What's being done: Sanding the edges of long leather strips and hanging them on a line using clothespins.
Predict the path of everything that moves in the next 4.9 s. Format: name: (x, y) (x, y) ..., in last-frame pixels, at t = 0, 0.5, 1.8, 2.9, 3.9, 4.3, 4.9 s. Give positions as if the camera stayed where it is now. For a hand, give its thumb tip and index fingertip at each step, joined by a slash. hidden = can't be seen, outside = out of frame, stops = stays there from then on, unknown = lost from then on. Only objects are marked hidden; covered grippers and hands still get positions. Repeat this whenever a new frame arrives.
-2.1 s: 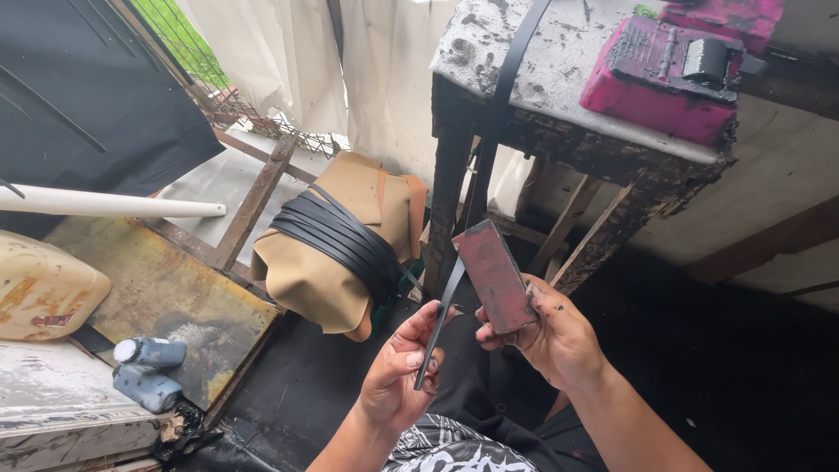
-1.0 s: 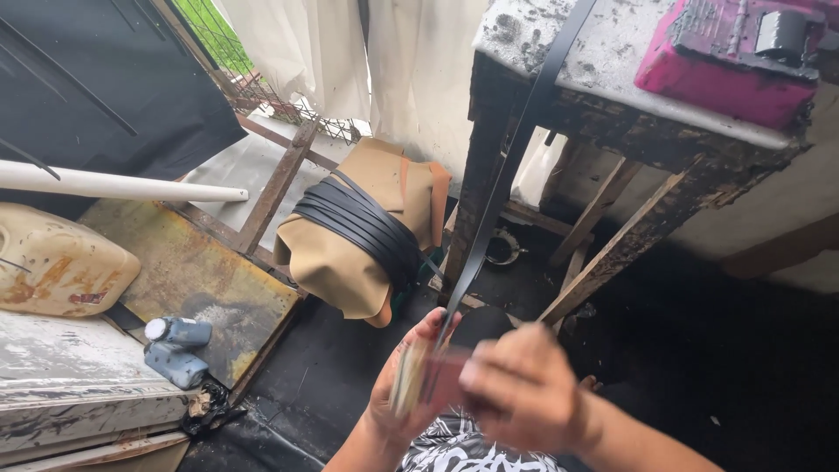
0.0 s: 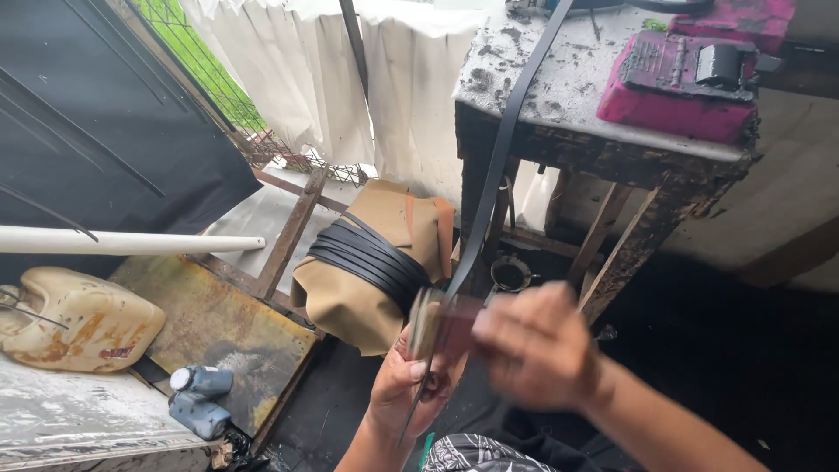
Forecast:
reddish-brown sanding block: (456, 328) (435, 406) (448, 247) (460, 249) (430, 278) (423, 299) (424, 310)
long black leather strip: (493, 177) (491, 178) (483, 157) (474, 171) (469, 178) stops
left hand: (424, 368)/(438, 309) (416, 373)/(438, 311) (407, 316)/(414, 258) (425, 299)/(428, 287) (406, 328)/(424, 286) (422, 317)/(432, 261) (418, 336)/(426, 263)
right hand: (478, 346)/(482, 326) (477, 429)/(465, 396) (479, 275)/(472, 251) (474, 283)/(481, 248) (462, 291)/(454, 273) (440, 319)/(450, 296) (452, 329)/(448, 306)

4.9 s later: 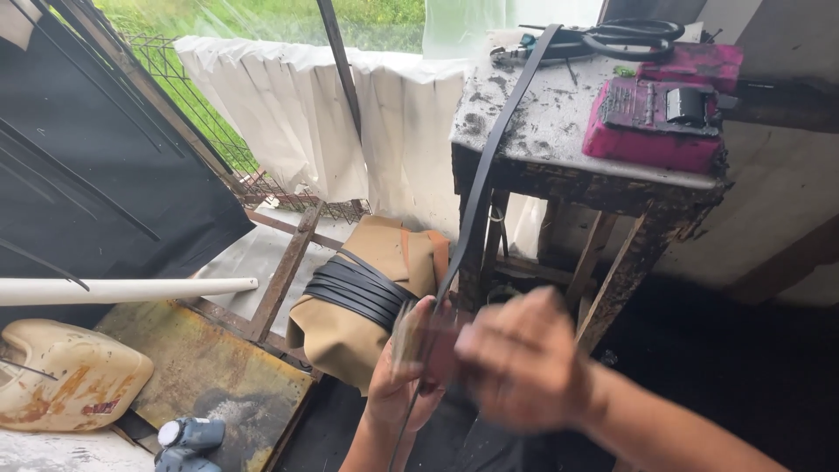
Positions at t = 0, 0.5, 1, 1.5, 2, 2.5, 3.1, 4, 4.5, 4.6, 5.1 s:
reddish-brown sanding block: (440, 346) (476, 285) (446, 379) (495, 277) (503, 274) (453, 389) (486, 310) (476, 294) (461, 315) (486, 263) (484, 264)
long black leather strip: (469, 220) (474, 221) (475, 238) (483, 225) (480, 224) (459, 251) (459, 253) (464, 247) (454, 258) (450, 291) (448, 290)
left hand: (430, 373)/(432, 299) (440, 344)/(444, 307) (410, 354)/(444, 307) (435, 384)/(453, 320) (439, 367)/(447, 307) (429, 350)/(433, 305) (441, 336)/(442, 303) (442, 330)/(444, 314) (433, 345)/(437, 285) (440, 352)/(446, 289) (439, 318)/(439, 297)
right hand: (468, 363)/(464, 340) (493, 317)/(496, 281) (486, 396)/(473, 370) (515, 307)/(518, 273) (523, 306)/(526, 271) (502, 403)/(477, 376) (515, 326)/(511, 301) (504, 325)/(499, 289) (489, 334)/(486, 304) (513, 296)/(509, 261) (511, 296)/(509, 258)

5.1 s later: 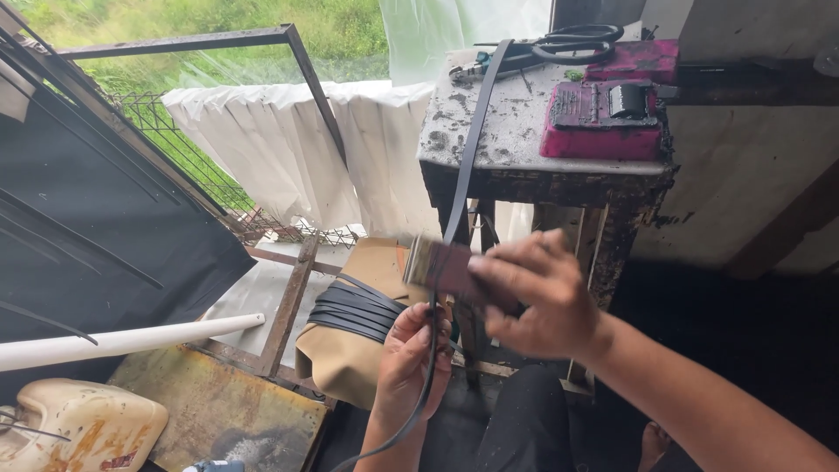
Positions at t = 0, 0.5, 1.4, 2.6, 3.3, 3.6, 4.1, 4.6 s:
reddish-brown sanding block: (456, 273) (433, 347) (444, 330) (461, 296) (476, 256) (455, 330) (466, 280) (468, 271)
long black leather strip: (434, 302) (431, 283) (439, 283) (438, 294) (443, 298) (441, 276) (438, 312) (438, 313)
left hand: (428, 330)/(427, 310) (399, 342)/(423, 293) (427, 349)/(429, 288) (432, 343)/(431, 287) (433, 358)/(437, 288) (417, 315)/(433, 289) (432, 344)/(434, 291) (427, 313)/(434, 298)
right hand: (486, 300)/(477, 264) (472, 359)/(457, 335) (485, 345)/(469, 319) (489, 319)/(481, 292) (503, 287)/(495, 251) (492, 350)/(476, 320) (496, 308)/(487, 276) (495, 301)/(486, 266)

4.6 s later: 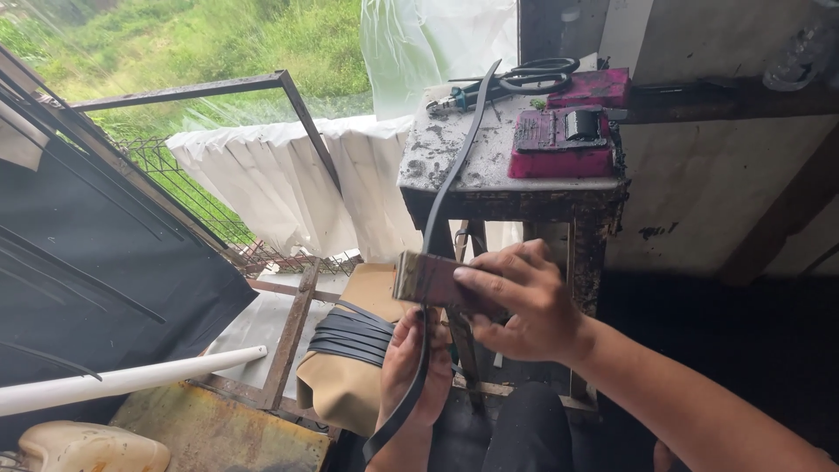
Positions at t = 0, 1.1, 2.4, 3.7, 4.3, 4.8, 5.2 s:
reddish-brown sanding block: (446, 283) (455, 271) (445, 295) (437, 350) (466, 259) (440, 322) (457, 265)
long black leather strip: (426, 328) (430, 321) (427, 338) (428, 301) (434, 315) (429, 288) (434, 323)
left hand: (416, 328)/(422, 313) (426, 356)/(426, 306) (423, 364)/(419, 317) (428, 338)/(426, 295) (426, 322)/(429, 303) (422, 340)/(420, 287) (430, 345)/(428, 291)
right hand: (472, 310)/(461, 278) (481, 299)/(472, 267) (476, 317)/(461, 290) (471, 365)/(455, 336) (488, 287)/(480, 255) (471, 346)/(455, 314) (484, 288)/(474, 257)

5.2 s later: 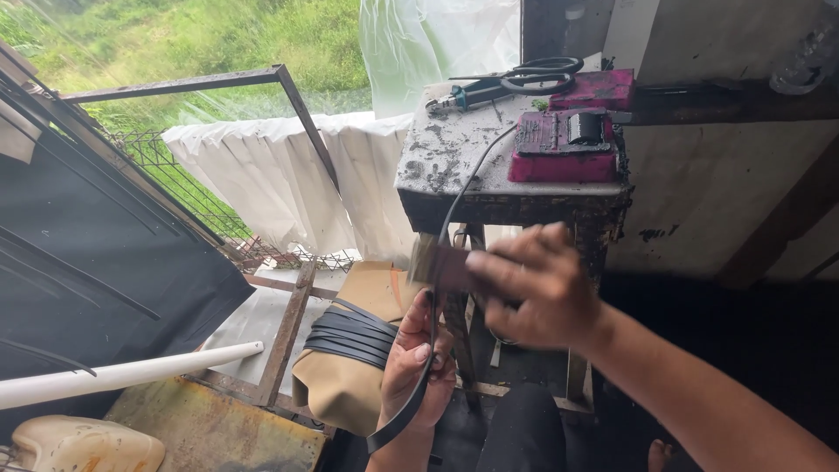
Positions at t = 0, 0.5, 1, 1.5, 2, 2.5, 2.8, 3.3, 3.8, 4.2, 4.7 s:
reddish-brown sanding block: (458, 270) (467, 248) (445, 328) (442, 334) (444, 305) (459, 271) (446, 316) (440, 317) (433, 331) (414, 411) (451, 292)
long black leather strip: (433, 328) (434, 325) (425, 358) (423, 368) (425, 354) (435, 344) (422, 358) (424, 364) (421, 372) (421, 349) (421, 383)
left hand: (428, 350)/(427, 294) (423, 333)/(429, 298) (428, 348)/(422, 290) (421, 338)/(420, 295) (424, 360)/(427, 308) (426, 335)/(431, 302) (425, 339)/(422, 287) (424, 359)/(431, 303) (418, 375)/(427, 334) (422, 353)/(413, 306) (417, 389)/(421, 321)
right hand: (485, 294)/(475, 263) (491, 276)/(482, 243) (475, 358)/(459, 325) (471, 360)/(457, 327) (470, 324)/(459, 299) (486, 301)/(476, 266) (475, 342)/(463, 312) (472, 342)/(458, 311) (462, 344)/(448, 322) (451, 432)/(436, 401) (478, 320)/(467, 287)

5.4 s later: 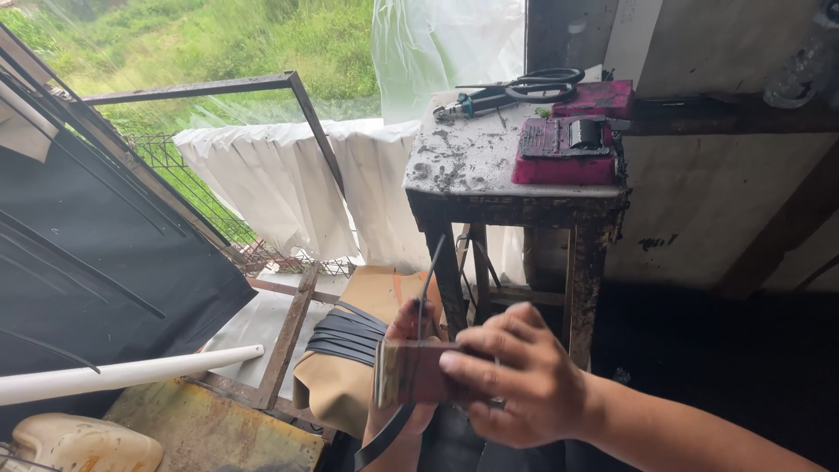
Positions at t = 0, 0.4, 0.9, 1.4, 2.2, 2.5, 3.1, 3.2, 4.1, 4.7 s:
reddish-brown sanding block: (429, 372) (437, 335) (452, 282) (434, 316) (433, 301) (430, 294) (418, 288) (434, 232) (458, 149) (458, 149)
long black leather strip: (401, 414) (415, 398) (415, 387) (409, 387) (414, 393) (413, 397) (406, 403) (405, 399) (432, 374) (483, 417)
left hand: (420, 355)/(417, 318) (422, 368)/(420, 301) (421, 357)/(430, 309) (423, 349)/(421, 306) (419, 370)/(424, 320) (420, 371)/(426, 315) (414, 381)/(418, 317) (410, 381)/(412, 319) (475, 378)/(488, 349) (486, 423)/(495, 410)
right hand: (463, 397)/(449, 361) (476, 356)/(454, 325) (479, 309)/(468, 277) (467, 344)/(449, 308) (466, 323)/(447, 290) (466, 316)/(445, 284) (456, 303)/(435, 269) (453, 254)/(441, 228) (463, 307)/(456, 309) (494, 411)/(488, 415)

